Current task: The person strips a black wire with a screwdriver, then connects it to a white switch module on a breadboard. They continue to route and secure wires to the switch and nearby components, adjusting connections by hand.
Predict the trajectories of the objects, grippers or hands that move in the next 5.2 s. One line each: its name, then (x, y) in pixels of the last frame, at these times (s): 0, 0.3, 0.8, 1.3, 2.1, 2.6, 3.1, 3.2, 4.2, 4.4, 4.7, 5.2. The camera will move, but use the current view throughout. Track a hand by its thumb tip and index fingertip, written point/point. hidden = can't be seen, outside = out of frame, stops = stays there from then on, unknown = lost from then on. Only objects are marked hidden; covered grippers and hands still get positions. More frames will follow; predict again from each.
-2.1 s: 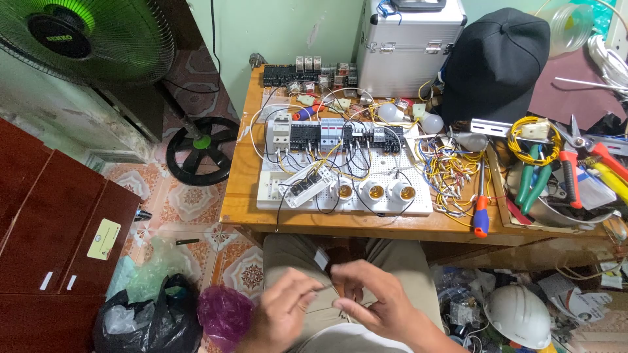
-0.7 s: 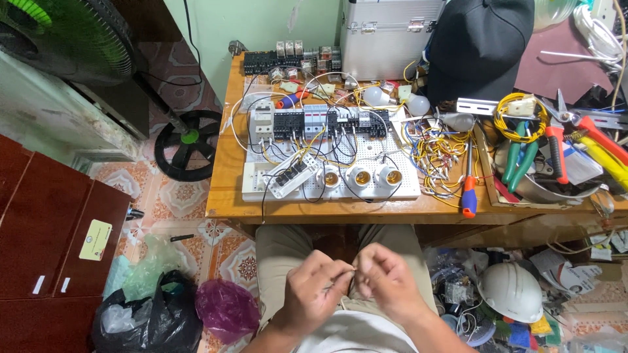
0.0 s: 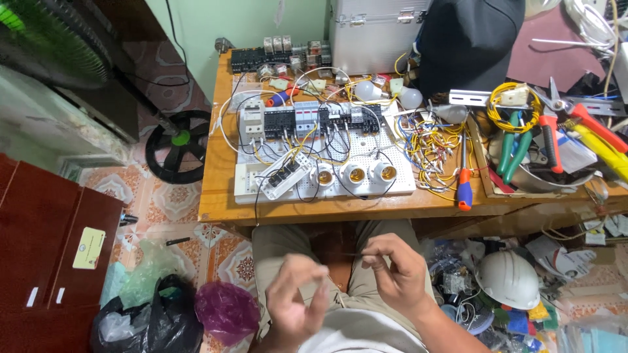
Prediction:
short black wire: (351, 255) (337, 263) (273, 254) (287, 255) (296, 238) (302, 225) (318, 231) (314, 238) (262, 229) (252, 228) (229, 234) (252, 239)
long screwdriver with orange and blue handle: (464, 171) (464, 171) (471, 166) (479, 180) (354, 259) (374, 175) (363, 208) (357, 221) (359, 232) (345, 219) (326, 209) (316, 212)
left hand: (325, 282)/(328, 274) (316, 266)/(343, 249) (283, 244)/(302, 236) (312, 257)/(336, 263) (178, 247)/(189, 264) (322, 191)/(328, 185) (320, 208)/(325, 211) (321, 219)/(323, 226) (218, 220)/(252, 194) (222, 214)/(251, 192) (222, 218)/(252, 197) (241, 230)/(261, 211)
right hand: (369, 254)/(367, 257) (363, 260)/(361, 262) (464, 191)/(479, 180) (479, 220)/(478, 208) (362, 272)/(353, 249) (386, 185)/(379, 165) (375, 213)/(361, 200) (371, 226)/(356, 218) (367, 252)/(355, 232) (331, 245)/(332, 234) (309, 231)/(308, 216) (299, 230)/(299, 228)

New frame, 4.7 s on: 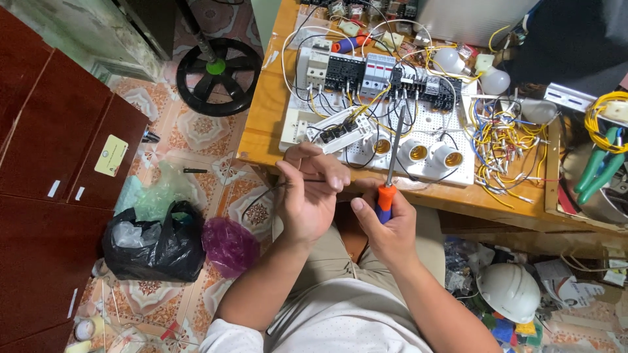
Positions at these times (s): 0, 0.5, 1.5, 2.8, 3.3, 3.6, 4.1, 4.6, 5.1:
short black wire: (283, 183) (298, 194) (257, 135) (280, 149) (289, 198) (301, 207) (291, 178) (282, 136) (286, 137)
long screwdriver with orange and blue handle: (389, 184) (376, 186) (371, 206) (383, 210) (397, 207) (372, 218) (390, 198) (373, 198) (375, 194)
white switch module: (339, 130) (339, 130) (340, 129) (346, 126) (345, 127) (345, 127) (345, 127) (345, 120) (347, 116)
left hand: (278, 165)/(316, 151) (295, 183)/(317, 168) (296, 131)/(309, 132) (313, 135)/(320, 136) (316, 192)/(318, 188) (338, 208)/(340, 210) (305, 169)/(313, 173) (313, 126)/(318, 129) (319, 121)/(323, 122)
right hand: (356, 201)/(359, 186) (345, 198)/(344, 196) (379, 225)/(373, 201) (393, 230)/(400, 215) (367, 229)/(368, 213) (342, 219)/(343, 213) (366, 204)/(363, 198) (386, 213)/(386, 199) (391, 205)/(388, 195)

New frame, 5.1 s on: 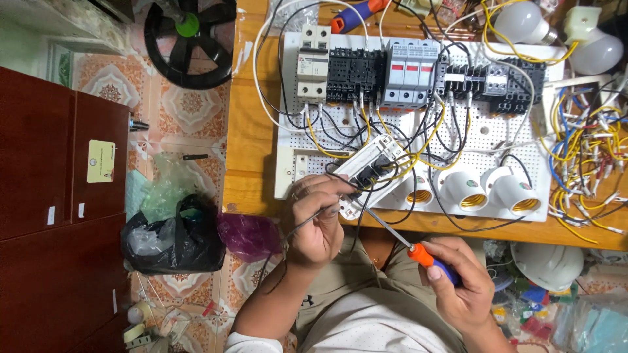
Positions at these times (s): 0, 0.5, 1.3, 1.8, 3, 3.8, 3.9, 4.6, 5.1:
short black wire: (282, 243) (287, 247) (303, 246) (305, 247) (308, 235) (304, 240) (304, 241) (301, 237) (298, 236)
long screwdriver with orange and blue handle: (410, 246) (415, 256) (423, 283) (430, 276) (436, 284) (434, 292) (433, 291) (435, 291) (436, 295)
white switch module: (369, 176) (372, 180) (379, 183) (379, 181) stops
left hand: (328, 210)/(333, 198) (336, 214)/(340, 197) (344, 210)/(343, 200) (346, 206)/(346, 195) stops
right hand: (433, 267)/(428, 246) (442, 277)/(433, 259) (443, 313)/(473, 298) (457, 308)/(465, 304) (463, 310)/(482, 317) (461, 331)/(487, 334) (455, 321)/(492, 340) (469, 337)/(486, 331) (457, 335)/(490, 337)

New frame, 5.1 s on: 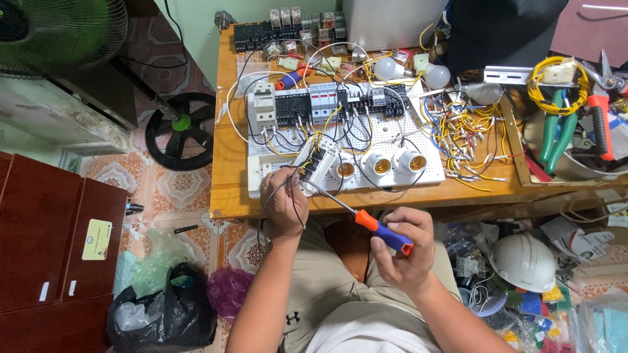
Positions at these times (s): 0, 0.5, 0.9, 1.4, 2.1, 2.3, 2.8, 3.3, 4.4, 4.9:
short black wire: (263, 206) (262, 206) (261, 207) (244, 205) (246, 202) (249, 202) (247, 198) (248, 197) (256, 191) (251, 200)
long screwdriver with orange and blue handle: (355, 212) (355, 213) (356, 214) (356, 214) (356, 214) (358, 214) (363, 210) (361, 209) (355, 216) (368, 206)
right hand: (377, 239)/(394, 229) (381, 231)/(391, 228) (379, 231)/(388, 227) (381, 231)/(389, 229) (381, 229)/(390, 228) (384, 228)/(393, 228) (396, 221)/(404, 220) (395, 221)/(404, 218) (382, 220)/(379, 219) (397, 213)/(397, 213)

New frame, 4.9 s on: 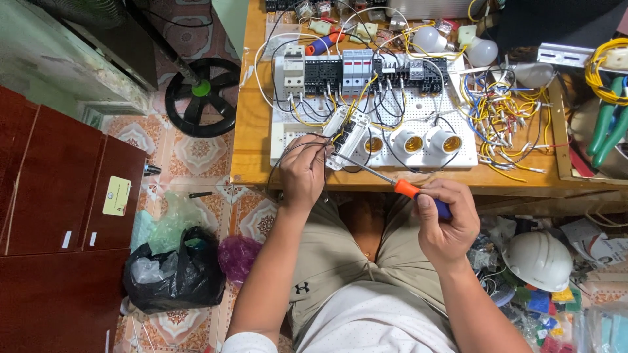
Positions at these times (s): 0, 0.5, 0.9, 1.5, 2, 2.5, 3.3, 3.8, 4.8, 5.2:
right hand: (426, 192)/(425, 192) (411, 200)/(422, 190) (413, 196)/(428, 187) (413, 197)/(418, 193) (412, 196)/(418, 193) (412, 193)/(417, 192) (410, 199)/(422, 194) (412, 195)/(425, 186) (408, 194)/(407, 190) (432, 189)/(428, 186)

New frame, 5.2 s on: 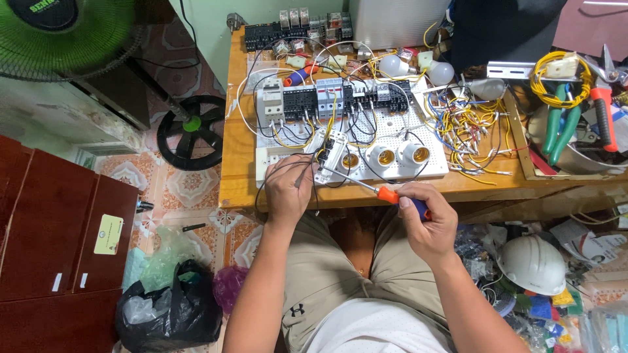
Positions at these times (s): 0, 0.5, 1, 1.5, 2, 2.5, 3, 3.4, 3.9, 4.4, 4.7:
right hand: (405, 196)/(401, 194) (407, 198)/(404, 196) (403, 198)/(401, 197) (402, 198)/(399, 197) (394, 203)/(391, 203) (385, 211)/(387, 205) (400, 199)/(395, 199) (396, 199)/(394, 199) (387, 208)/(393, 197) (392, 203)/(390, 196) (391, 202)/(390, 196)

